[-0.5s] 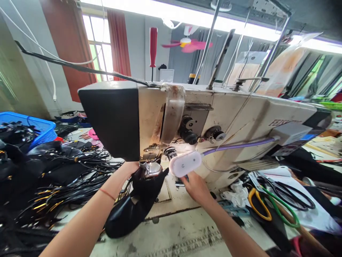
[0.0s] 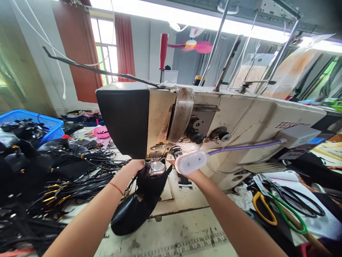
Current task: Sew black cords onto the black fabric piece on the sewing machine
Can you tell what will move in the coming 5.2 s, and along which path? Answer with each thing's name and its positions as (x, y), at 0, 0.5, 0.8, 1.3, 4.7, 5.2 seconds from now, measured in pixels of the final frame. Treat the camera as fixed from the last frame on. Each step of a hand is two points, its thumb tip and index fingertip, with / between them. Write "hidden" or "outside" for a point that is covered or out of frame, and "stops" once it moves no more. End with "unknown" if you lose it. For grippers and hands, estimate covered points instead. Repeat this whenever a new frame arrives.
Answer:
black fabric piece: (142, 201) (142, 201) (133, 205) (149, 191) (153, 189) (155, 188)
right hand: (168, 156)/(170, 159) (190, 184)/(187, 181) (170, 176)/(168, 171) (165, 182)/(157, 179) (167, 166)/(164, 162) (174, 165)/(167, 164)

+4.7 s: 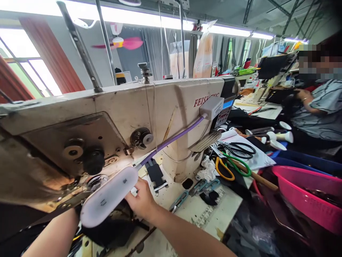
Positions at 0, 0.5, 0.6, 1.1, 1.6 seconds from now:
black fabric piece: (110, 230) (111, 228) (108, 230) (101, 235) (102, 233)
black cord with gold fitting: hidden hidden hidden (63, 239) (73, 232)
right hand: (121, 189)/(118, 185) (129, 183)/(121, 186) (126, 187)/(120, 187) (127, 190)/(126, 193) (127, 190)/(125, 189)

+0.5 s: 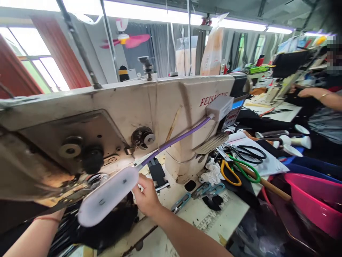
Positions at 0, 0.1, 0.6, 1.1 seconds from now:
black fabric piece: (111, 226) (107, 227) (101, 231) (103, 229)
black cord with gold fitting: hidden hidden (65, 232) (75, 226)
right hand: (130, 181)/(122, 184) (127, 185)/(121, 185) (129, 188)/(127, 191) (128, 189)/(127, 187)

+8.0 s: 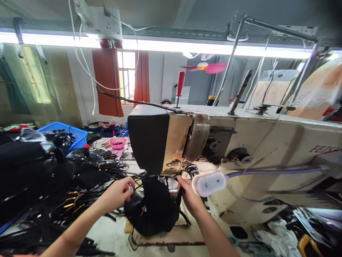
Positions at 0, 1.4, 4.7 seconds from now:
black cord with gold fitting: (131, 188) (165, 183) hidden
left hand: (136, 192)/(136, 192) (164, 186)/(163, 183) (149, 169)/(150, 168)

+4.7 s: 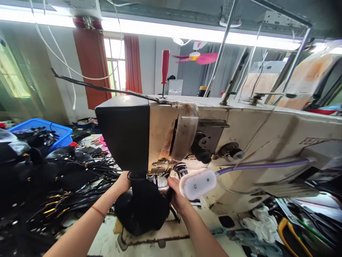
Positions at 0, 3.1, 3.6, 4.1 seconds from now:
black cord with gold fitting: hidden hidden (127, 196) (146, 185)
right hand: (167, 178)/(163, 179) (170, 174)/(170, 180) unknown

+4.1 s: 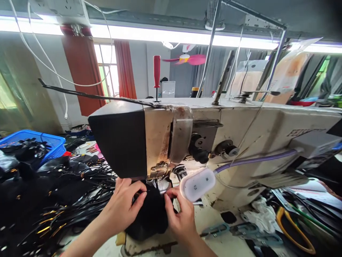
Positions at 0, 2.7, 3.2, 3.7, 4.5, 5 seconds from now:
black cord with gold fitting: hidden hidden hidden hidden (103, 224) (130, 185)
right hand: (168, 196)/(164, 193) (168, 197)/(171, 189) (166, 190)/(166, 182) (170, 192)/(163, 185) (168, 192)/(165, 182) (172, 184)/(166, 183)

